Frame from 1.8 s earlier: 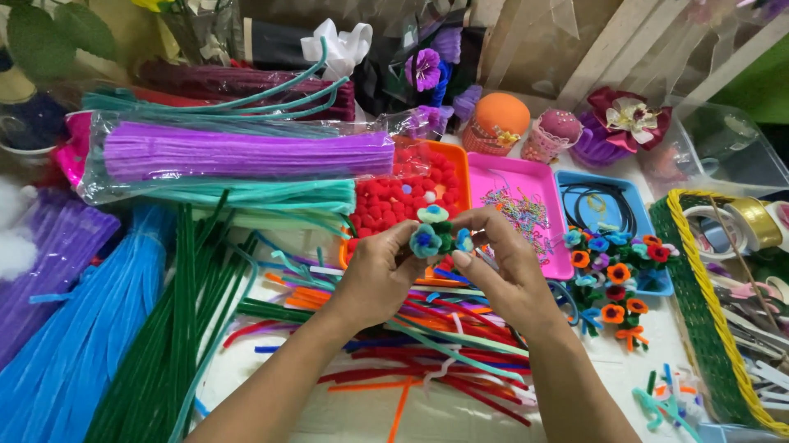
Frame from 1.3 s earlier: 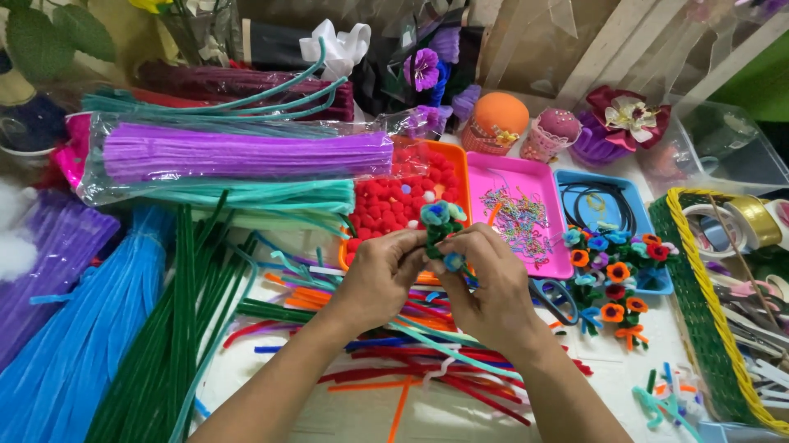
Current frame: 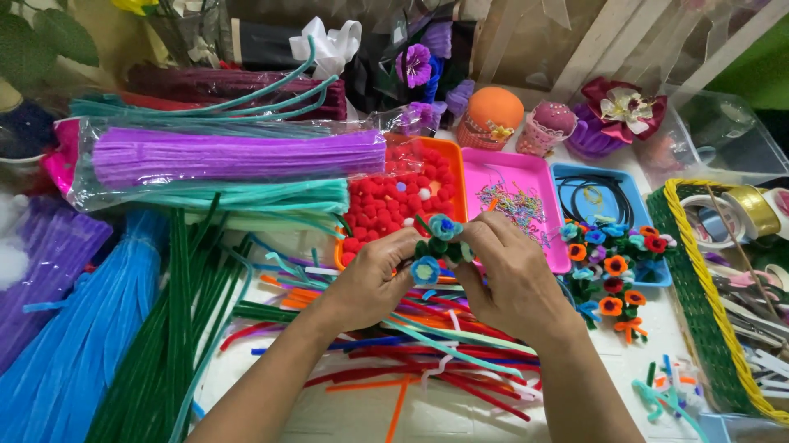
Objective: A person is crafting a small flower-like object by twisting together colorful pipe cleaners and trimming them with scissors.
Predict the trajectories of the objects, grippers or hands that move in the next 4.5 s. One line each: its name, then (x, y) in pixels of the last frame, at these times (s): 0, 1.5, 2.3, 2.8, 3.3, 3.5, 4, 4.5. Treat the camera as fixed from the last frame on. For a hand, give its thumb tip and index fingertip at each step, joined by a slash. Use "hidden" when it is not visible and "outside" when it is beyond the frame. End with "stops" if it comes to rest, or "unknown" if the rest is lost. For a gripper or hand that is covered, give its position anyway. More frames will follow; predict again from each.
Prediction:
blue and green pipe cleaner flower bouquet: (440, 249) (448, 275) (437, 255) (406, 215) (414, 221) (415, 222) (417, 229) (422, 229)
left hand: (435, 262)/(448, 263) (437, 295)/(442, 311) (424, 276)/(437, 284) (428, 244)/(437, 237) (433, 244)/(439, 232) (430, 247)/(432, 239) (415, 251)/(420, 247) (425, 253)/(432, 239)
right hand: (456, 256)/(452, 244) (456, 275)/(441, 259) (448, 248)/(432, 234) (454, 238)/(433, 232) (440, 259)/(432, 261) (436, 265)/(432, 269) (449, 252)/(447, 260) (445, 263)/(432, 269)

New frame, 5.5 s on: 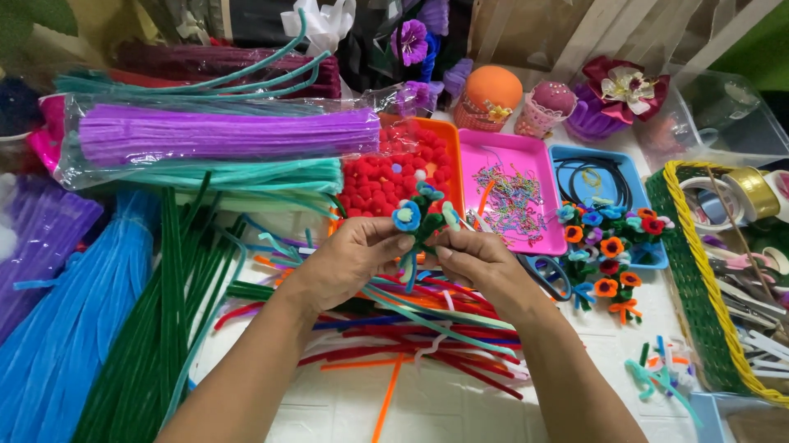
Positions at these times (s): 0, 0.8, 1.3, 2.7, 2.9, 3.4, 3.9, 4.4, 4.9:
blue and green pipe cleaner flower bouquet: (423, 221) (421, 229) (424, 223) (430, 226) (429, 228) (430, 221) (425, 221) (426, 208) (442, 215)
left hand: (414, 241)/(427, 230) (434, 255)/(436, 239) (429, 251)/(440, 234) (419, 248)/(431, 235) (422, 255)/(433, 240) (436, 247)/(434, 241) (434, 241)/(433, 233) (431, 235)/(439, 237) (422, 235)/(422, 240)
right hand: (440, 250)/(424, 262) (444, 253)/(423, 260) (448, 252)/(429, 259) (447, 263)/(432, 267) (445, 265)/(429, 277) (437, 256)/(421, 267) (444, 247)/(435, 263) (441, 247)/(426, 259) (436, 252)/(426, 260)

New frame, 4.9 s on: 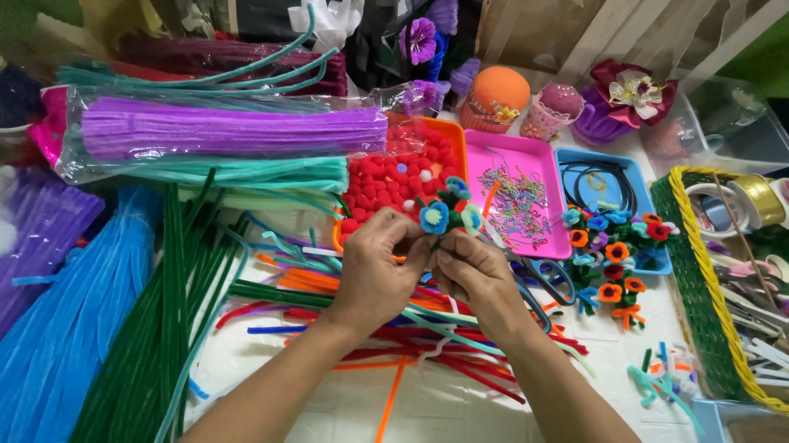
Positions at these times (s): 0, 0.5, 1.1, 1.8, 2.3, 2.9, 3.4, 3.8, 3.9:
blue and green pipe cleaner flower bouquet: (449, 218) (442, 235) (424, 229) (426, 223) (447, 227) (435, 218) (434, 221) (429, 219) (427, 217)
left hand: (429, 238)/(429, 242) (438, 258)/(441, 249) (432, 260)/(431, 246) (430, 243)/(429, 231) (434, 241)/(439, 226) (432, 238)/(434, 240) (437, 251)/(443, 234) (436, 250)/(436, 239) (437, 249)/(436, 238)
right hand: (441, 254)/(431, 262) (442, 277)/(436, 289) (445, 263)/(430, 277) (441, 258)/(426, 267) (442, 259)/(434, 270) (437, 255)/(431, 269) (442, 265)/(438, 281) (436, 264)/(432, 284) (436, 264)/(430, 284)

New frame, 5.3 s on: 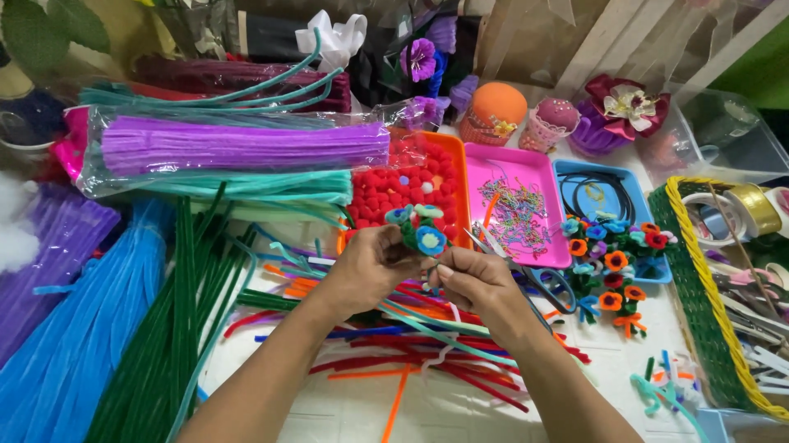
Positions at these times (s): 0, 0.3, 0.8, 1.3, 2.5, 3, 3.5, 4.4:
blue and green pipe cleaner flower bouquet: (419, 236) (424, 234) (428, 225) (425, 241) (422, 229) (415, 226) (390, 230) (410, 246)
left hand: (432, 263)/(434, 245) (440, 263)/(444, 251) (432, 248)/(428, 248) (431, 265)/(437, 257) (431, 254)/(429, 239) (433, 243)/(426, 242) (419, 244)/(409, 240) (422, 266)/(422, 253)
right hand: (440, 270)/(431, 286) (445, 269)/(436, 284) (434, 267)/(428, 292) (447, 276)/(443, 289) (442, 258)/(436, 276) (437, 259)/(429, 270) (425, 259)/(424, 241) (444, 249)/(440, 268)

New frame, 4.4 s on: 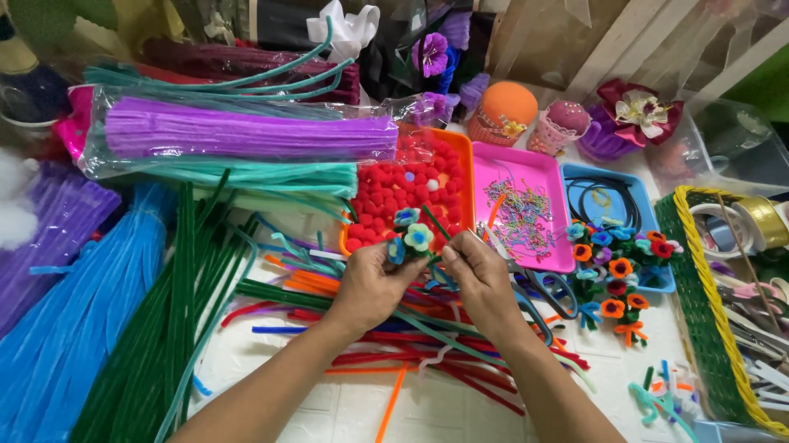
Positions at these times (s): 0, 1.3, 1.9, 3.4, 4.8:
blue and green pipe cleaner flower bouquet: (414, 242) (411, 231) (407, 236) (398, 233) (412, 238)
left hand: (426, 263)/(426, 250) (428, 247)/(430, 245) (429, 244)/(435, 252) (430, 238)/(424, 240) (430, 271)/(427, 247)
right hand: (448, 247)/(444, 266) (442, 254)/(437, 261) (445, 254)/(438, 258) (441, 254)/(428, 241) (444, 253)/(441, 260)

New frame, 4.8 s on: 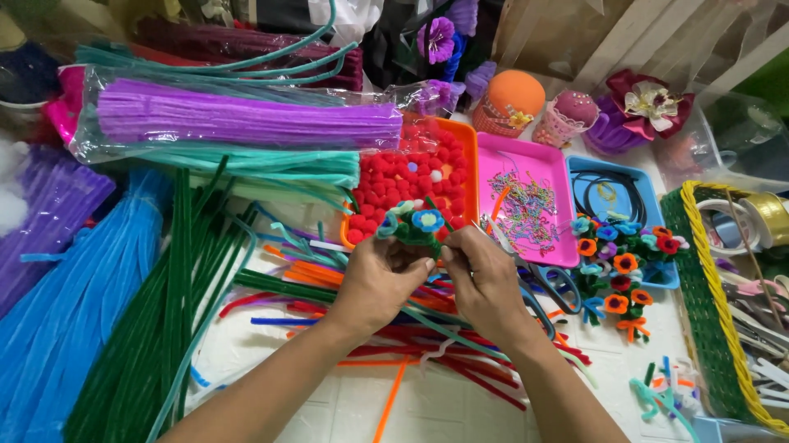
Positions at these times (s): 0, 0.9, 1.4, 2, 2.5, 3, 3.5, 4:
blue and green pipe cleaner flower bouquet: (415, 230) (428, 248) (414, 230) (419, 225) (411, 225) (422, 250) (401, 260) (407, 275)
left hand: (433, 264)/(431, 240) (444, 279)/(451, 259) (434, 257)/(436, 243) (442, 262)/(437, 246) (433, 257)/(430, 239) (433, 270)/(440, 254) (437, 280)/(431, 234) (435, 292)/(437, 266)
right hand: (448, 246)/(445, 253) (455, 267)/(454, 274) (438, 259)/(423, 269) (447, 250)/(450, 277) (446, 249)/(439, 261) (448, 270)/(458, 290) (441, 270)/(415, 275) (439, 274)/(424, 294)

